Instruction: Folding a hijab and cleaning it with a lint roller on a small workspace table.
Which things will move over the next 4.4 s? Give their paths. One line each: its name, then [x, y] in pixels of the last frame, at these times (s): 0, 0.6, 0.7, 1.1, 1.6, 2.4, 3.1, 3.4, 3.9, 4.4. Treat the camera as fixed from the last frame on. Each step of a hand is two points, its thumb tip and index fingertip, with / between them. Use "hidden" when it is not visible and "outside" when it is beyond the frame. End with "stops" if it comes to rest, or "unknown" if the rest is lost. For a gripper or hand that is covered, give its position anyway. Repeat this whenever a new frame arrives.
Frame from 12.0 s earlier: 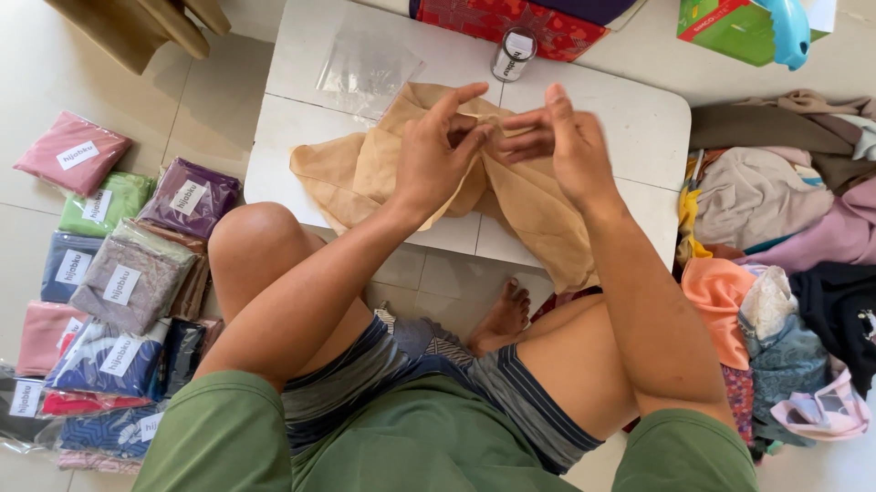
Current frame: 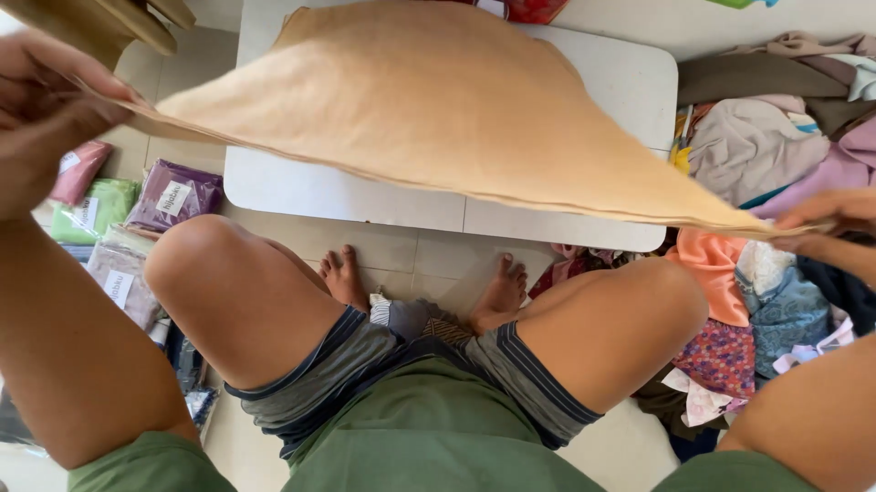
tan hijab: [431, 116] [429, 158] [430, 164] [432, 142] [427, 132] [437, 88] [461, 130] [476, 78] [473, 116] [455, 152]
left hand: [111, 99]/[113, 80] [220, 125]/[223, 116] [236, 95]/[232, 91] [254, 31]/[258, 32] [312, 188]/[308, 152] [273, 57]/[276, 59] [243, 7]/outside [250, 10]/outside [312, 162]/[317, 158] [339, 149]/[350, 113]
right hand: [778, 251]/[766, 235] [664, 193]/[663, 193] [643, 162]/[644, 156] [620, 86]/[622, 81] [550, 218]/[563, 194] [618, 121]/[612, 113] [743, 79]/[750, 61] [776, 44]/[778, 24] [640, 206]/[637, 196] [587, 187]/[589, 146]

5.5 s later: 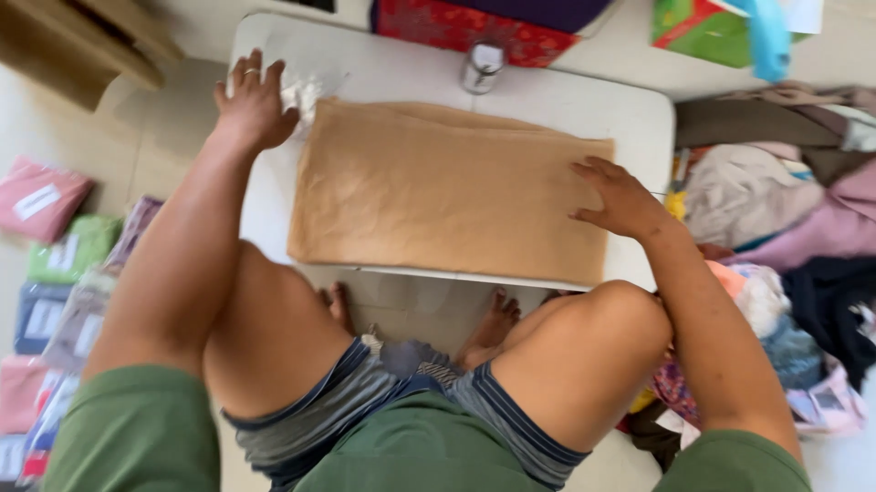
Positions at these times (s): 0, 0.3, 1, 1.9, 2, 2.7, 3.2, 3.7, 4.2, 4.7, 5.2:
blue-handled lint roller: [769, 38] [769, 38] [651, 174] [617, 157] [606, 179] [599, 202] [593, 281] [569, 237] [385, 201] [445, 212] [608, 206]
left hand: [293, 113]/[277, 63] [367, 127]/[376, 95] [390, 202]/[395, 178] [374, 194]/[375, 173] [373, 196]/[372, 174] [365, 202]/[363, 191] [362, 214]/[358, 209] [349, 214]/[345, 205] [349, 167]/[349, 149] [328, 208]/[354, 211] [330, 204]/[331, 201]
right hand: [581, 217]/[577, 169] [755, 44]/[823, 47] [682, 198]/[695, 180] [625, 186]/[634, 168] [620, 205]/[627, 193] [618, 221]/[624, 209] [614, 279]/[617, 270] [605, 253]/[587, 235] [420, 214]/[395, 195] [490, 230]/[455, 207] [654, 226]/[632, 202]

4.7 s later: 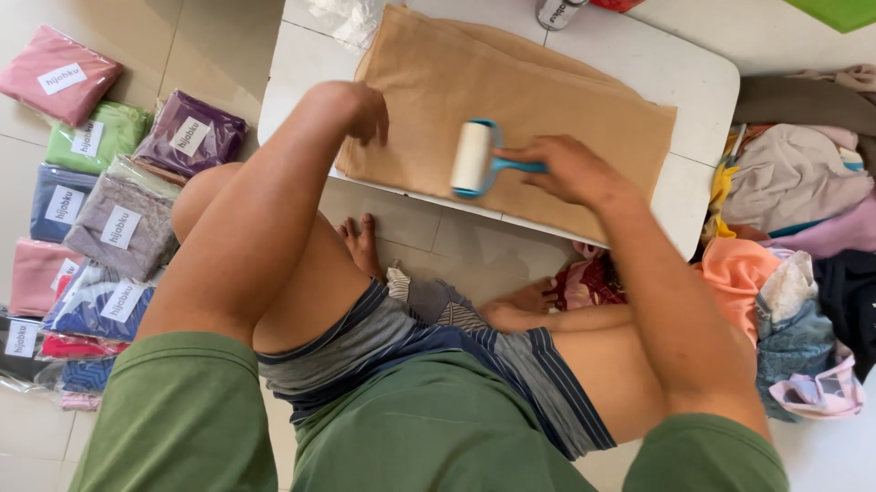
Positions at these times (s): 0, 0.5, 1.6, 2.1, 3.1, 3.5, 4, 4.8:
blue-handled lint roller: [482, 159] [652, 174] [456, 61] [419, 50] [655, 121] [640, 166] [631, 224] [636, 210]
left hand: [352, 137]/[379, 144] [355, 133]/[355, 129] [366, 126]/[379, 118] [376, 145]/[364, 120] [382, 113]/[385, 77] [387, 110]/[387, 70] [387, 114]/[388, 74] [391, 102]/[400, 65]
right hand: [530, 184]/[496, 154] [699, 201]/[681, 172] [496, 67]/[468, 50] [471, 65]/[438, 40] [667, 147]/[668, 130] [661, 184]/[661, 176] [662, 225]/[654, 218] [677, 234]/[673, 209]

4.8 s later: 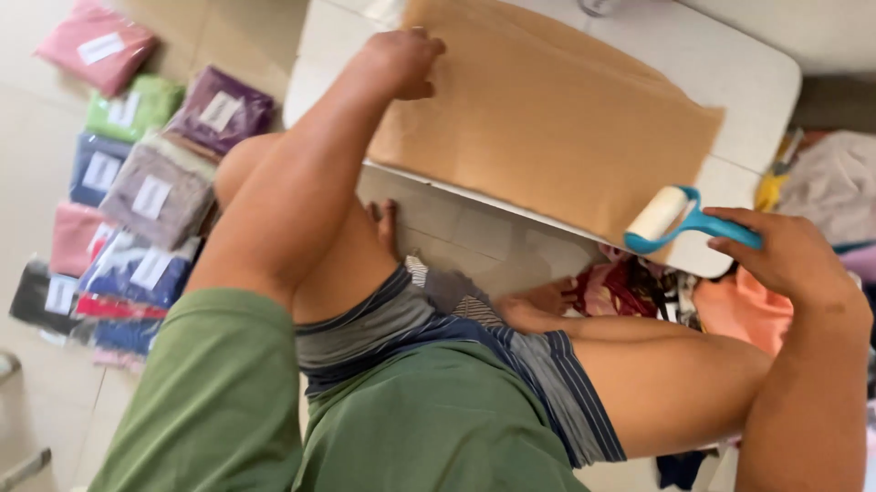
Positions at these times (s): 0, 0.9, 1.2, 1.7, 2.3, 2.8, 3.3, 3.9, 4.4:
blue-handled lint roller: [671, 219] [449, 133] [406, 134] [525, 125] [418, 59] [563, 94] [435, 18] [699, 147] [654, 198]
left hand: [420, 90]/[432, 51] [395, 62]/[406, 55] [393, 57]/[404, 52] [389, 59]/[399, 59] [382, 45]/[394, 26] [382, 53]/[390, 55] [384, 70]/[407, 51] [392, 101]/[405, 66] [396, 100]/[399, 75]
right hand: [714, 247]/[712, 220] [490, 152]/[473, 123] [445, 153]/[429, 127] [554, 150]/[553, 118] [455, 90]/[449, 58] [592, 110]/[592, 80] [466, 48]/[457, 11] [735, 168]/[734, 137] [695, 211]/[699, 208]

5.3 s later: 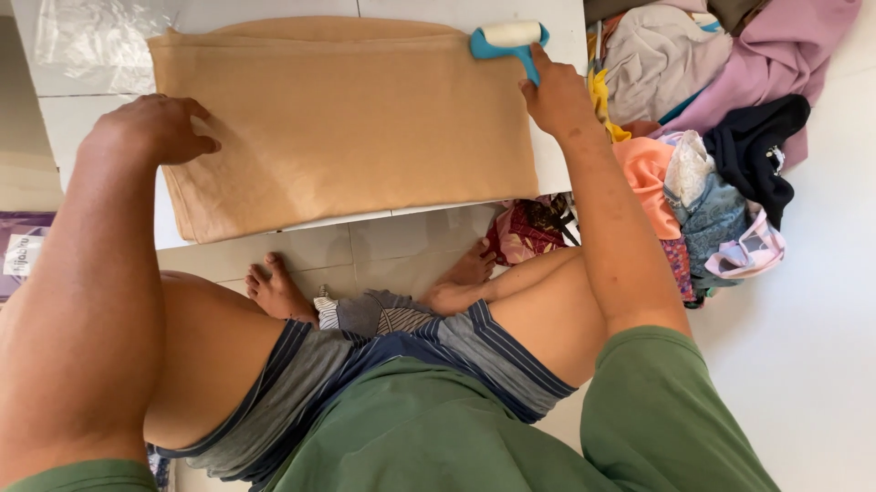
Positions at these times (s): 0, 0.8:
blue-handled lint roller: [511, 41] [492, 151]
left hand: [211, 150]/[196, 121] [208, 167]/[207, 157]
right hand: [529, 84]/[539, 48] [546, 155]/[514, 135]

